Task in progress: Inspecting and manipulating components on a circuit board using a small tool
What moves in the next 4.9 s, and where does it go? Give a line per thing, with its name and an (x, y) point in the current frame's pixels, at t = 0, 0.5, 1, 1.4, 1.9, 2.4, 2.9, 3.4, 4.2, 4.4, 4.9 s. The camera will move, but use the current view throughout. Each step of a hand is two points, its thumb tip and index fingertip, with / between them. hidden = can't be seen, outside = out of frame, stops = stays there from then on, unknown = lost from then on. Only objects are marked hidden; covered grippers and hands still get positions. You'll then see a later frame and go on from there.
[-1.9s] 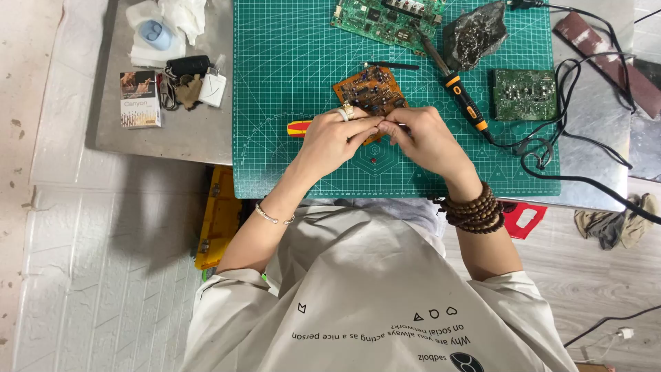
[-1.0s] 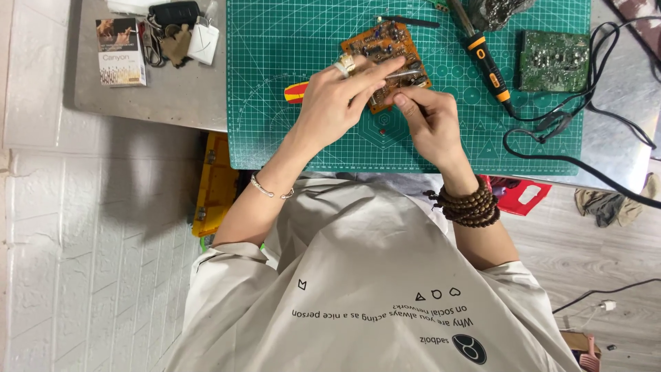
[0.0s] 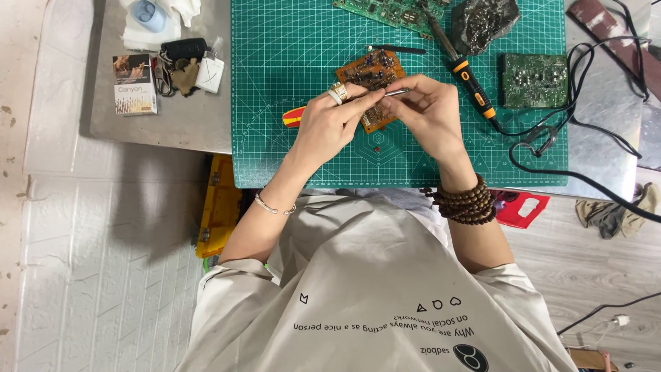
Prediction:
red and yellow screwdriver: (345, 104) (345, 105) (346, 106) (345, 107) (343, 101) (342, 98) (342, 99) (343, 100) (356, 133) (358, 140) (352, 133)
left hand: (363, 101)/(382, 97) (369, 103)/(379, 98) (372, 101)/(373, 98) (369, 106)/(382, 100) (369, 97)/(377, 91) (365, 94)/(369, 86) (368, 97)/(368, 80) (368, 97)/(372, 92) (388, 135)/(389, 140) (392, 141)/(394, 141) (381, 130)/(396, 125)
right hand: (381, 102)/(383, 88) (375, 106)/(376, 95) (376, 107)/(377, 97) (376, 108)/(375, 99) (383, 115)/(375, 116) (383, 116)/(372, 120) (382, 121)/(377, 125) (384, 121)/(375, 126) (410, 103)/(395, 106) (406, 116)/(403, 117) (401, 140)/(391, 140)

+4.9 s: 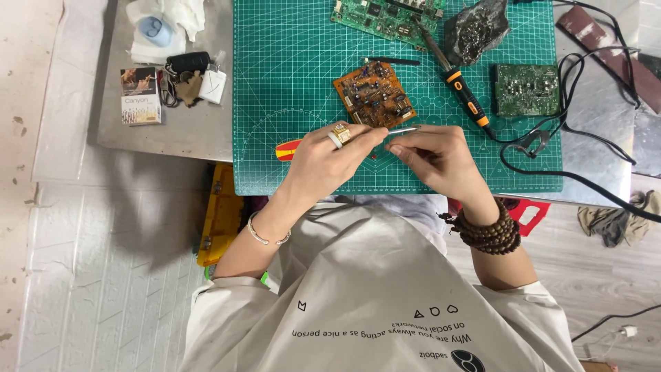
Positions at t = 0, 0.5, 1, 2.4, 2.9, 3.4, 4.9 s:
red and yellow screwdriver: (346, 141) (344, 142) (348, 157) (335, 157) (345, 155) (337, 154) (339, 168)
left hand: (374, 137)/(388, 133) (372, 138)/(380, 141) (375, 158)/(384, 155) (356, 158)/(371, 159) (364, 153)/(386, 150) (360, 153)/(378, 147) (360, 170)/(387, 167)

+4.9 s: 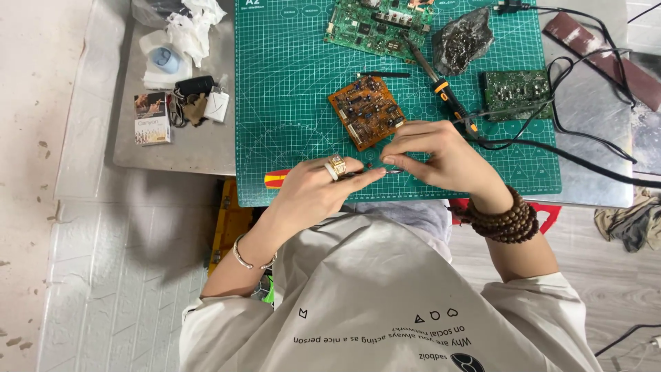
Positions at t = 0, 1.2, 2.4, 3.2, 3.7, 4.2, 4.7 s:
red and yellow screwdriver: (334, 176) (326, 146) (318, 143) (326, 165) (304, 167) (294, 171) (321, 185)
black soldering iron power cord with strap: (511, 142) (479, 161) (525, 138) (438, 199) (446, 194) (435, 197) (436, 203)
left hand: (354, 177)/(379, 173) (338, 142)/(365, 128) (331, 134)/(345, 120) (335, 160)/(351, 147) (312, 163)/(325, 151) (300, 163)/(309, 151) (335, 180)/(347, 173)
right hand: (388, 156)/(377, 162) (445, 183)/(446, 170) (555, 149)/(560, 126) (422, 159)/(414, 145) (461, 124)/(450, 147) (455, 145)/(443, 151) (431, 150)/(426, 167)

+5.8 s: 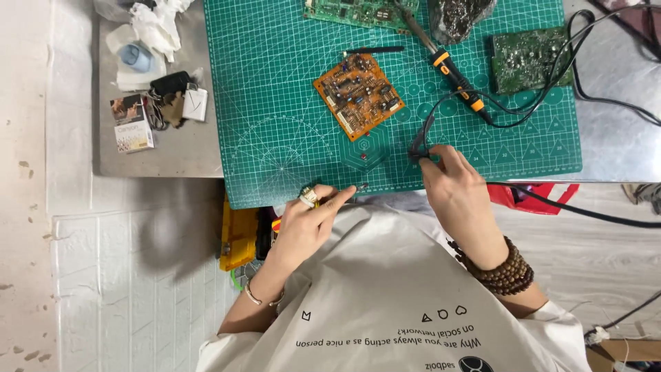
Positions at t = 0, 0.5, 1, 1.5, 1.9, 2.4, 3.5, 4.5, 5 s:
red and yellow screwdriver: (321, 206) (321, 205) (300, 185) (289, 173) (269, 165) (280, 170) (281, 176) (275, 175) (269, 169)
black soldering iron power cord with strap: (439, 170) (448, 168) (479, 177) (478, 184) (491, 156) (447, 172) (448, 182) (477, 176) (503, 150)
left hand: (331, 202)/(352, 191) (333, 203)/(353, 190) (310, 179)/(324, 165) (296, 169)/(306, 153) (278, 162)/(282, 145) (290, 162)/(297, 148) (292, 167)/(300, 154) (284, 171)/(290, 154) (279, 170)/(284, 150)
right hand: (431, 169)/(426, 167) (437, 163)/(435, 167) (490, 156)/(490, 159) (516, 175)/(519, 179) (524, 127)/(517, 105) (431, 140)/(422, 136) (437, 171)/(436, 152) (510, 193)/(597, 139) (516, 175)/(493, 157)

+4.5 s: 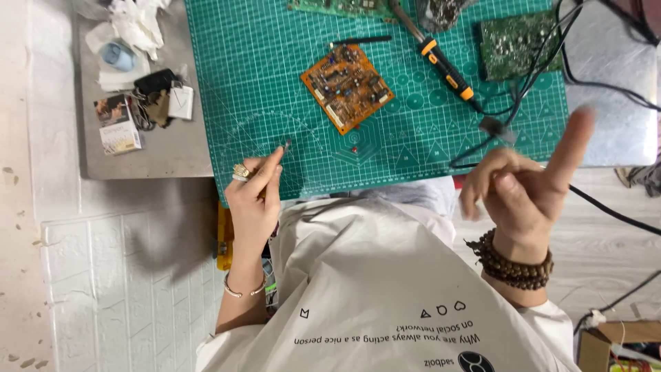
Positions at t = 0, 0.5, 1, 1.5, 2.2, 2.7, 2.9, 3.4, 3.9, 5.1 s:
red and yellow screwdriver: (266, 173) (261, 166) (266, 169) (270, 171) (268, 172) (266, 171) (266, 170) (261, 170) (279, 182) (361, 188)
black soldering iron power cord with strap: (470, 165) (494, 138) (455, 145) (440, 160) (440, 171) (461, 169) (440, 173) (437, 179) (426, 183) (427, 194)
left hand: (276, 168)/(281, 150) (271, 167)/(275, 147) (275, 166)/(280, 149) (280, 165)/(287, 151) (279, 166)/(286, 151) (274, 168)/(278, 150) (274, 168)/(280, 150) (270, 167)/(275, 151) (292, 178)/(299, 162) (377, 185)/(385, 166)
right hand: (502, 181)/(588, 123) (507, 163)/(485, 145) (473, 103)/(440, 101) (441, 125)/(426, 120) (432, 143)/(429, 148) (464, 124)/(459, 103) (427, 148)/(429, 149) (439, 267)/(424, 263) (445, 147)/(446, 143) (414, 162)/(415, 157)

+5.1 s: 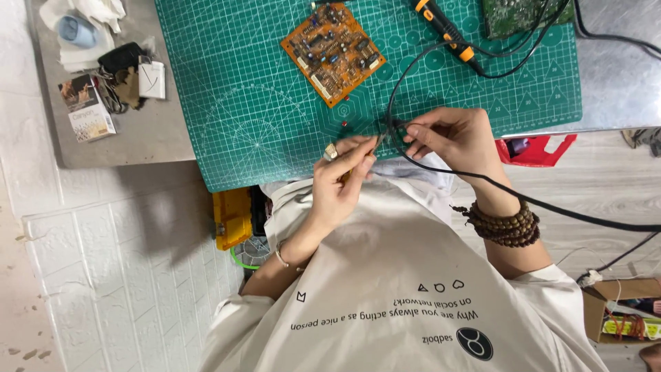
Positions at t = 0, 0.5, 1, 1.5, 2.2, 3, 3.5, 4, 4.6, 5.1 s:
red and yellow screwdriver: (351, 164) (349, 155) (359, 145) (352, 160) (327, 124) (144, 240) (58, 141) (76, 117) (269, 79) (318, 111)
black soldering iron power cord with strap: (423, 167) (415, 177) (421, 175) (457, 135) (460, 130) (499, 104) (531, 124) (563, 144) (482, 160) (482, 160)
left hand: (369, 161)/(376, 139) (363, 151)/(372, 128) (368, 132)/(380, 105) (360, 150)/(373, 120) (332, 111)/(334, 79) (133, 231)/(139, 225) (29, 123)/outside (33, 74)/outside (281, 76)/(284, 38) (329, 105)/(343, 83)
right hand: (409, 133)/(410, 127) (420, 123)/(421, 120) (410, 151)/(401, 149) (455, 89)/(446, 96) (629, 106)/(610, 122) (536, 105)/(574, 50) unknown

